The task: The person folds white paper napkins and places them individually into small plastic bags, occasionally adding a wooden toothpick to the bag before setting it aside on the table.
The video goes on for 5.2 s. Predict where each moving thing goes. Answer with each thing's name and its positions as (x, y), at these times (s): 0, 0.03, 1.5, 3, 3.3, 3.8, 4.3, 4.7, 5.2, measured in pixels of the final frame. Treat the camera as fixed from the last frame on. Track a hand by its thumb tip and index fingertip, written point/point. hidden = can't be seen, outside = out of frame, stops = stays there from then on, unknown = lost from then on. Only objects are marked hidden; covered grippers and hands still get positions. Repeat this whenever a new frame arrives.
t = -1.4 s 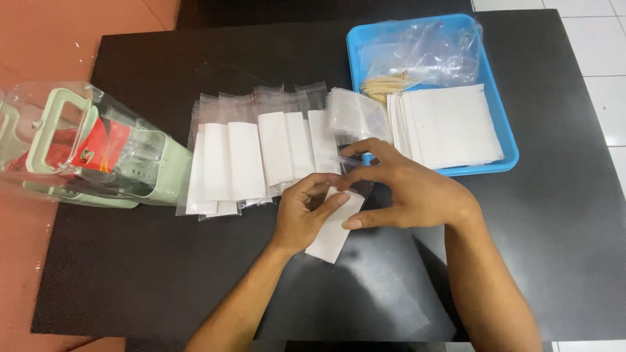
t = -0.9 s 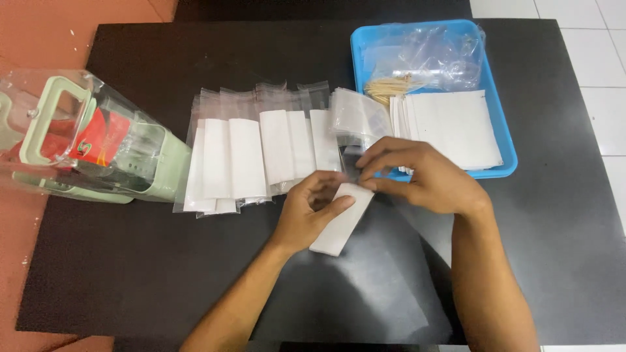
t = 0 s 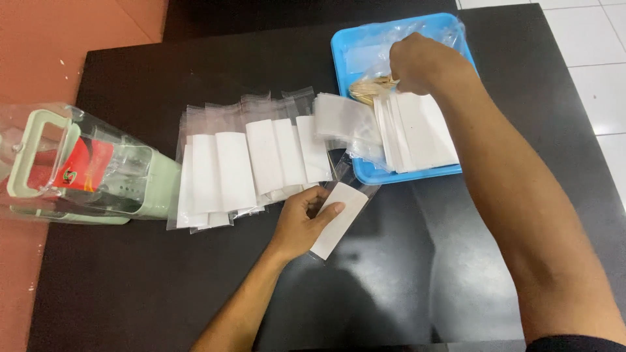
small clear bag with folded white napkin: (340, 217) (340, 217) (338, 207) (326, 202) (324, 201) stops
wooden toothpick: (388, 82) (388, 82) (371, 168) hidden hidden hidden hidden hidden hidden
left hand: (341, 204)/(334, 212) (342, 204)/(334, 212) (338, 199)/(336, 189) (318, 189)/(311, 181) (318, 188)/(310, 184) (315, 188)/(307, 183) stops
right hand: (410, 87)/(416, 76) (414, 83)/(416, 77) (393, 171)/(384, 162) (414, 85)/(418, 65) (368, 26)/(363, 16) (362, 72)/(361, 61) (364, 73)/(358, 76) (357, 82)/(358, 80) (368, 76)/(367, 67)

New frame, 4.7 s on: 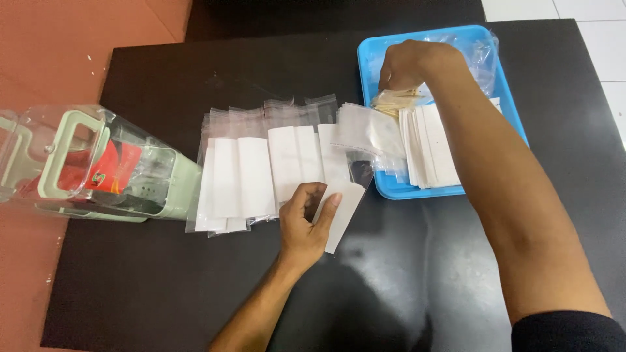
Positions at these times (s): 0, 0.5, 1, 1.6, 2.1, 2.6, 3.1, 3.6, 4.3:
small clear bag with folded white napkin: (343, 210) (343, 210) (342, 211) (341, 211) (344, 211) (347, 212) (353, 218) (347, 217) (331, 215)
clear plastic spoon: hidden hidden hidden hidden hidden hidden (400, 150) (367, 168) hidden
left hand: (337, 198)/(328, 191) (336, 198)/(327, 191) (336, 199)/(326, 192) (336, 199)/(326, 193) (338, 200)/(331, 194) (340, 199)/(336, 196) (348, 207)/(344, 198) (339, 205)/(335, 192) (326, 196)/(313, 194)
right hand: (383, 91)/(384, 89) (393, 85)/(392, 75) (396, 72)/(397, 79) (395, 65)/(392, 62) (388, 57)/(385, 44) (493, 4)/(511, 28) (426, 111)/(448, 109) (360, 160)/(380, 131) (348, 200)/(363, 133)

